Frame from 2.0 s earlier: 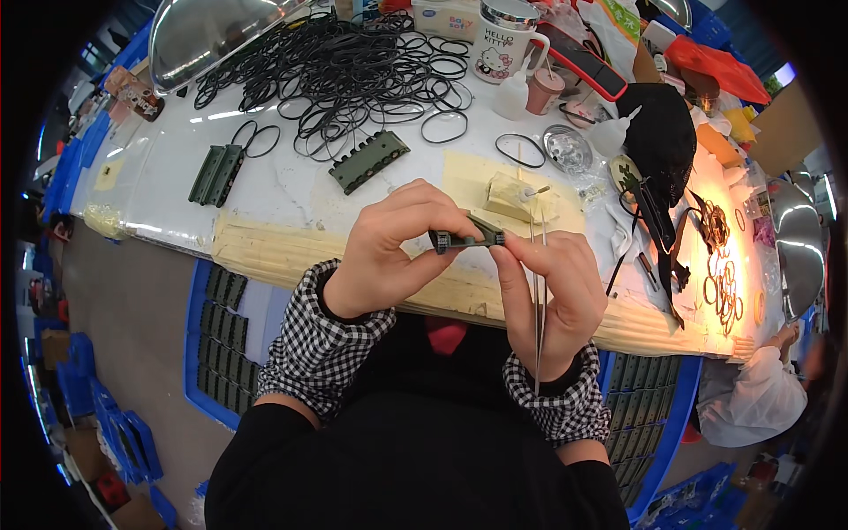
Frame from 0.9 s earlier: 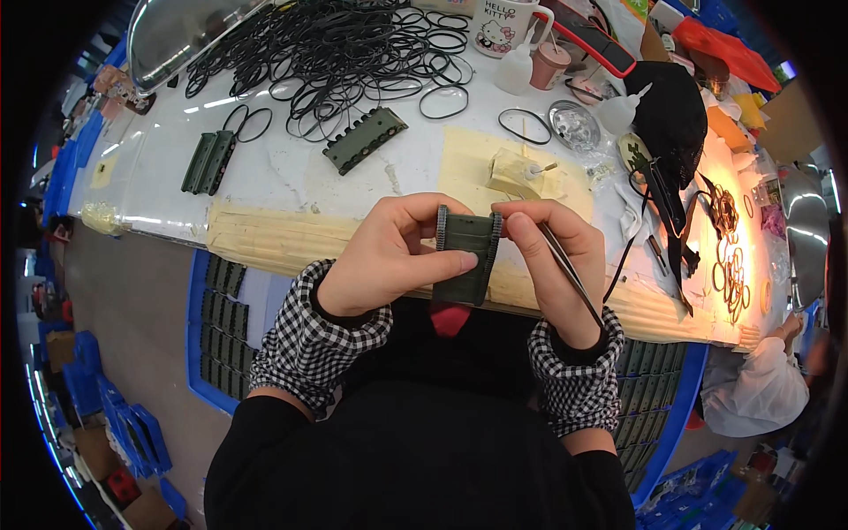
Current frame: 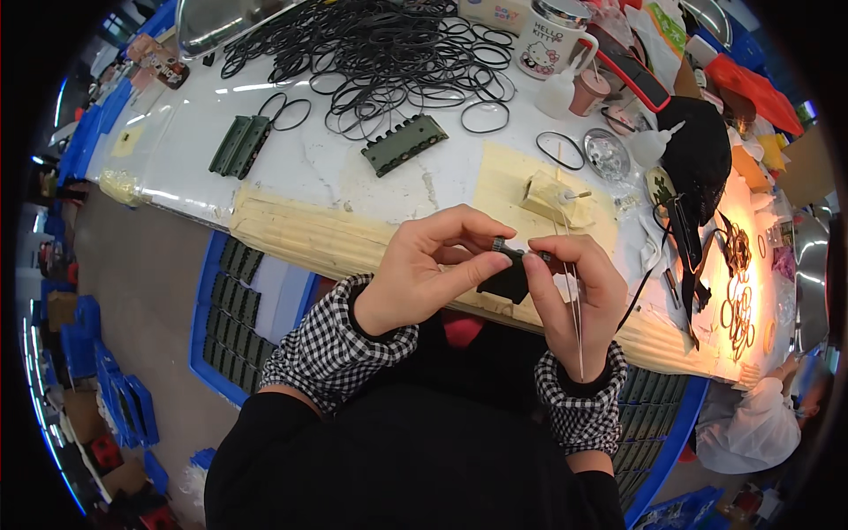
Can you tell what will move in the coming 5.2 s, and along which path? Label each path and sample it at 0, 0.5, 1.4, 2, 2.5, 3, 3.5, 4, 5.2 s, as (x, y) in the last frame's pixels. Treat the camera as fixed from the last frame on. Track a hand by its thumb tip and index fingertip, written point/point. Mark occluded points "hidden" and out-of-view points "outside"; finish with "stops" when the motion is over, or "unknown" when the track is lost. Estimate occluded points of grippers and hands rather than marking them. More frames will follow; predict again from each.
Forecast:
green toy tank hull with tracks: (514, 269) (363, 200) (273, 147) stops
metal tweezers: (575, 305) (588, 290) (689, 330) (599, 226) (677, 272) (702, 287) (691, 269) (711, 280) (737, 306)
thin glue applicator needle: (580, 195) (580, 195) (580, 195) (583, 197) (650, 220) (670, 269) hidden hidden hidden
left hand: (496, 269)/(506, 238) (332, 229)/(331, 209) (458, 185)/(459, 174) (515, 256)/(514, 254) (588, 300)/(597, 290) (639, 244)/(637, 238) (647, 250)/(644, 246) (638, 265)/(628, 258) (637, 281)/(636, 273)
right hand: (528, 260)/(539, 243) (541, 281)/(559, 248) (700, 298)/(691, 293) (592, 200)/(600, 191) (663, 220)/(662, 221) (700, 257)/(692, 257) (684, 246)/(679, 249) (707, 250)/(700, 251) (740, 269)/(726, 271)

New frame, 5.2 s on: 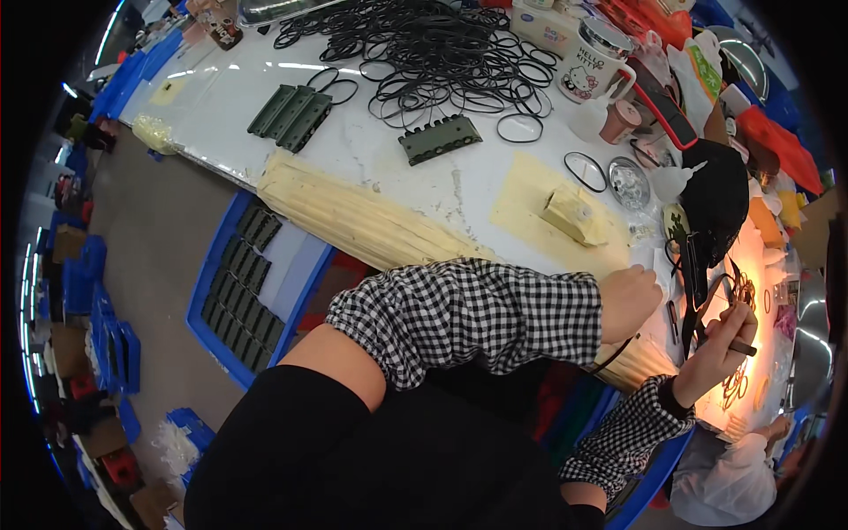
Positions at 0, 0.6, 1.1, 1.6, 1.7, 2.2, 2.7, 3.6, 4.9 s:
green toy tank hull with tracks: (309, 123) (309, 123) (312, 109) (513, 246) (522, 255) (523, 261) (523, 262) (523, 260) (309, 124)
metal tweezers: (735, 344) (644, 252) (657, 279) (589, 313) (587, 317) (587, 324) (588, 326) (582, 330) (718, 409)
thin glue applicator needle: hidden (616, 205) (595, 201) stops
left hand: (641, 308)/(641, 300) (363, 121)/(350, 111) (310, 129)/(302, 128) (471, 239)/(505, 247) (482, 248)/(513, 257) (486, 255)/(516, 261) (487, 257)/(516, 265) (481, 257)/(511, 264) (302, 135)/(293, 131)
right hand: (742, 307)/(729, 309) (633, 206)/(638, 204) (636, 238)/(642, 227) (543, 269)/(579, 207) (539, 272)/(576, 211) (539, 278)/(574, 218) (537, 282)/(574, 219) (532, 282)/(572, 218) (728, 384)/(726, 381)

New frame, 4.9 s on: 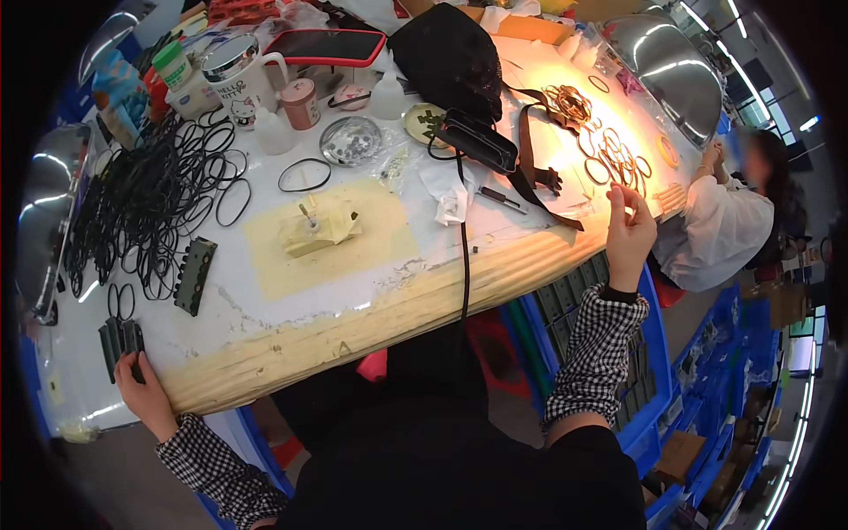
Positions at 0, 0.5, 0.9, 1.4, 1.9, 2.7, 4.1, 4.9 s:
green toy tank hull: (195, 274) (198, 272) (192, 271) (169, 297) (153, 301) (178, 329) (282, 331) (281, 336)
metal tweezers: (629, 216) (607, 204) hidden hidden hidden (622, 173) (437, 268) (440, 283)
black rubber track loop: hidden hidden hidden hidden hidden (573, 159) (339, 295) (304, 306)
left hand: (138, 356)/(132, 357) (184, 307)/(165, 306) (197, 285)/(178, 272) (169, 302)/(158, 281) (142, 304)/(143, 288) (157, 335)/(161, 287) (247, 329)/(296, 280) (247, 343)/(293, 289)
right hand: (616, 189)/(613, 187) (587, 182)/(584, 178) (638, 179)/(641, 186) (646, 166)/(644, 163) (638, 153)/(638, 148) (592, 145)/(593, 138) (362, 275)/(342, 262) (363, 286)/(343, 254)

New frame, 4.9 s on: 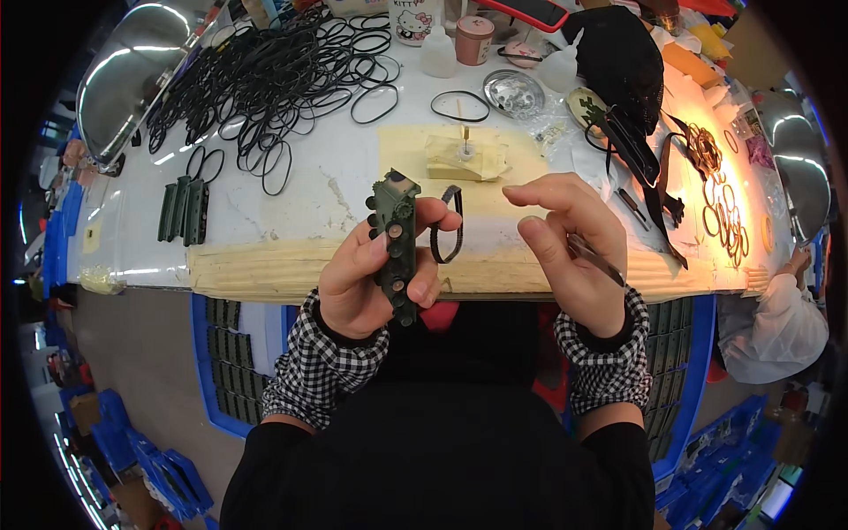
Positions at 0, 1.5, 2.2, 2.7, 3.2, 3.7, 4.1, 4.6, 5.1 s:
green toy tank hull: (396, 246) (379, 255) (410, 239) (436, 246) stops
metal tweezers: (592, 257) (569, 245) (591, 286) (558, 249) (543, 249) (528, 259) (537, 255) (517, 281) (532, 257)
black rubber track loop: (447, 224) (467, 252) (497, 279) (471, 254) (463, 252) (458, 248) (455, 237) (440, 240) (451, 244)
left hand: (367, 238)/(437, 203) (358, 248)/(424, 207) (412, 243)/(427, 210) (440, 257)/(456, 221) (441, 254)/(451, 218) (437, 249)/(450, 215) (436, 244)/(448, 214) (436, 247)/(445, 219) (440, 246)/(436, 195)
right hand: (515, 229)/(511, 190) (500, 234)/(484, 244) (508, 243)/(512, 226) (487, 228)/(491, 220) (481, 226)/(487, 217) (478, 224)/(482, 218) (479, 225)/(478, 215) (464, 234)/(461, 215) (469, 232)/(468, 216)

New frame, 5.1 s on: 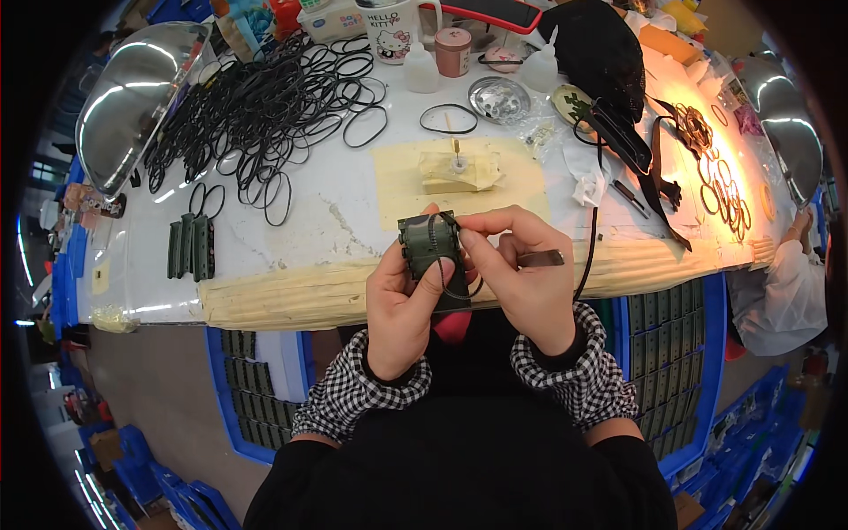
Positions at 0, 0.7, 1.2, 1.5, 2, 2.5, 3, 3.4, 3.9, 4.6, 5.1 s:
green toy tank hull: (435, 258) (431, 257) (418, 253) (423, 256) (424, 260) (412, 247) (417, 248) (421, 252) (400, 262) (406, 265) (410, 270)
metal tweezers: (533, 260) (527, 281) (500, 319) (522, 299) (502, 327) (518, 309) (506, 299) (496, 309) (440, 362) (481, 340) (473, 349)
black rubber track loop: (453, 257) (443, 257) (436, 254) (429, 251) (426, 254) (435, 245) (447, 253) (446, 247) (417, 262) (414, 274) (414, 276)
left hand: (442, 260)/(433, 211) (433, 263)/(434, 220) (412, 253)/(428, 220) (410, 256)/(429, 228) (419, 267)/(432, 236) (425, 251)/(422, 207) (436, 254)/(432, 217) (430, 255)/(440, 216) (396, 260)/(427, 249) (373, 236)/(417, 236) (367, 234)/(420, 233)
right hand: (469, 243)/(466, 228) (464, 254)/(461, 224) (462, 273)/(454, 247) (467, 260)/(457, 228) (461, 265)/(455, 233) (473, 254)/(465, 233) (446, 267)/(461, 272) (448, 269)/(459, 274) (418, 294)/(437, 296) (440, 267)/(439, 250) (455, 276)/(429, 245)

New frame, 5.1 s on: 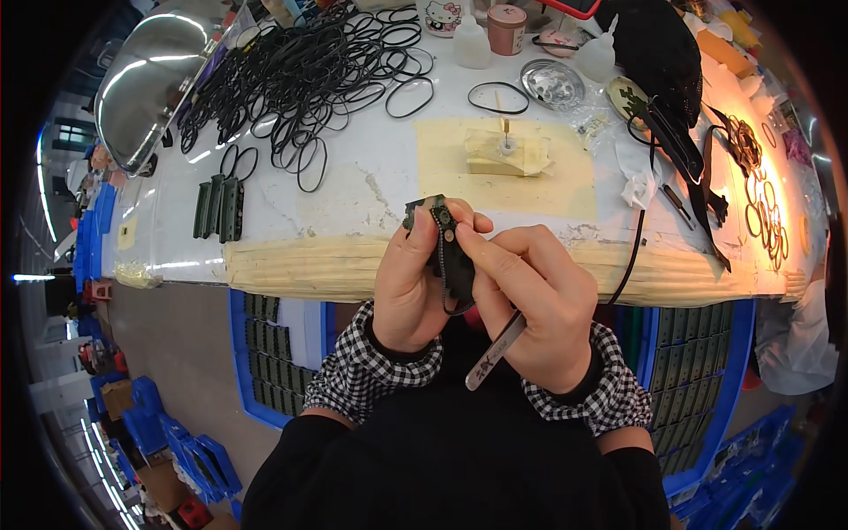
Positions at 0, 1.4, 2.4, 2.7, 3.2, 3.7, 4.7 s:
metal tweezers: (501, 344) (521, 338) (497, 333) (484, 346) (525, 367) (533, 365) (525, 371)
black rubber track loop: (449, 258) (466, 252) (466, 245) (459, 247) (444, 263) (441, 252) (452, 248)
left hand: (403, 209)/(460, 214) (415, 208)/(467, 215) (448, 237)/(471, 229) (442, 252)/(469, 240) (399, 218)/(435, 224) (396, 210)/(429, 211) (402, 198)/(431, 194)
right hand: (492, 264)/(469, 228) (488, 266)/(479, 237) (471, 271)/(489, 269) (456, 283)/(480, 279) (474, 328)/(479, 310) (482, 307)/(475, 287) (494, 308)/(492, 299)

